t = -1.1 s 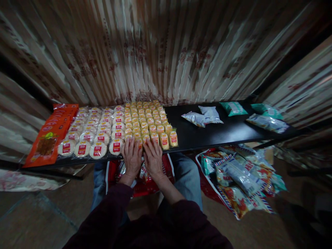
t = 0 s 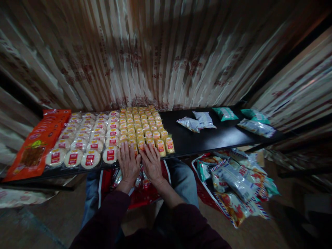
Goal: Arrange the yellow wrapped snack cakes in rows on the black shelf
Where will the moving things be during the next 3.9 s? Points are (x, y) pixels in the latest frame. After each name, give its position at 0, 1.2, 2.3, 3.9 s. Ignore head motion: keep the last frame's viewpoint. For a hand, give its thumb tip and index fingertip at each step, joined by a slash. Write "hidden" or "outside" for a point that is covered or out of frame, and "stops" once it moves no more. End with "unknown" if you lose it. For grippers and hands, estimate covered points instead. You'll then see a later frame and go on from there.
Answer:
left hand: (138, 155)/(132, 143) (143, 154)/(135, 142) (138, 157)/(133, 145) (149, 191)/(153, 187)
right hand: (144, 158)/(139, 150) (150, 151)/(150, 140) (154, 170)/(150, 160) (150, 189)/(147, 186)

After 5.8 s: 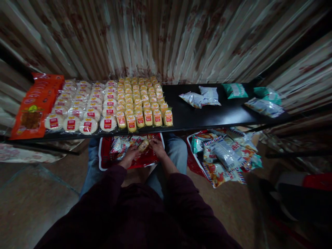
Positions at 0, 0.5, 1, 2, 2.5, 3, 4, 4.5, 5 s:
yellow wrapped snack cake: (143, 145) (139, 149) (137, 146) (140, 145) (141, 145) (139, 147) (138, 143) (145, 146) (150, 144)
left hand: (142, 149)/(140, 147) (136, 147)/(135, 144) (134, 147)/(134, 146) (140, 151)/(136, 148) (141, 151)/(138, 148) (139, 151)/(138, 146) (141, 148)/(139, 143) (142, 153)/(142, 145) (145, 152)/(146, 147)
right hand: (149, 139)/(148, 141) (141, 152)/(142, 152) (144, 151)/(142, 152) (143, 149)/(144, 147) (144, 148)/(145, 146) (142, 150)/(142, 148) (141, 148)/(141, 149) (144, 152)/(143, 150) (151, 150)/(153, 145)

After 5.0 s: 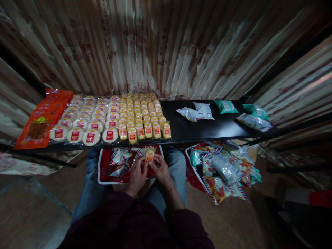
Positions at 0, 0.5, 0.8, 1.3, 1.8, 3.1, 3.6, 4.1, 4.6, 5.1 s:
yellow wrapped snack cake: (149, 156) (152, 143) (152, 139) (150, 135) (150, 134) (150, 129) (149, 125) stops
left hand: (145, 164)/(145, 159) (148, 155)/(148, 146) (148, 151)/(149, 141) (147, 150)/(148, 138) (148, 150)/(151, 140) (150, 142)/(154, 134) (151, 141)/(154, 131) stops
right hand: (150, 162)/(153, 157) (153, 151)/(154, 142) (153, 146)/(156, 137) (152, 144)/(153, 137) (153, 143)/(153, 137) (160, 133)/(164, 124) (158, 132)/(162, 123) stops

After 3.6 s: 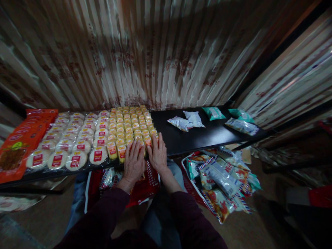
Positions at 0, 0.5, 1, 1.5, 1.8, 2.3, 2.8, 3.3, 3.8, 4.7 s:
left hand: (142, 157)/(145, 146) (142, 156)/(144, 146) (141, 155)/(144, 145) (141, 155)/(144, 145) (140, 156)/(144, 147) (141, 159)/(146, 150) (134, 185)/(142, 179) (141, 165)/(144, 159) (144, 163)/(144, 161) (134, 175)/(133, 174)
right hand: (149, 146)/(153, 136) (149, 146)/(152, 135) (149, 145)/(152, 135) (149, 145)/(152, 135) (149, 147)/(153, 137) (152, 152)/(155, 141) (143, 177)/(141, 176) unknown

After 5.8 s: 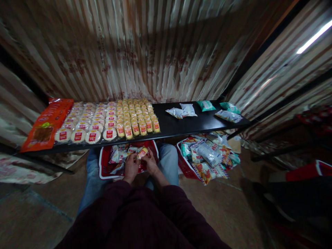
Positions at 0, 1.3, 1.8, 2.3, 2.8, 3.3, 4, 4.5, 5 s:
yellow wrapped snack cake: (142, 153) (139, 155) (136, 155) (136, 155) (135, 156) (136, 156) (141, 152) (140, 152) (143, 151)
right hand: (142, 158)/(146, 149) (145, 157)/(144, 155) (141, 159)/(141, 157) (141, 158)/(141, 155) (141, 158)/(140, 156) (140, 157)/(139, 154) (144, 155)/(142, 153) (144, 154)/(142, 153) (143, 156)/(144, 149)

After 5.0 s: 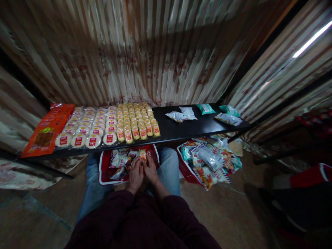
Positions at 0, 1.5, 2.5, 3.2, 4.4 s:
yellow wrapped snack cake: (143, 156) (153, 135) (150, 131) (150, 129) (148, 125)
left hand: (140, 167)/(143, 161) (151, 144)/(153, 138) (148, 142)/(151, 136) (149, 144)/(153, 136) (149, 141)/(152, 134)
right hand: (143, 161)/(143, 154) (154, 143)/(156, 132) (151, 137)/(153, 130) (156, 136)/(157, 129) (154, 124)/(157, 119)

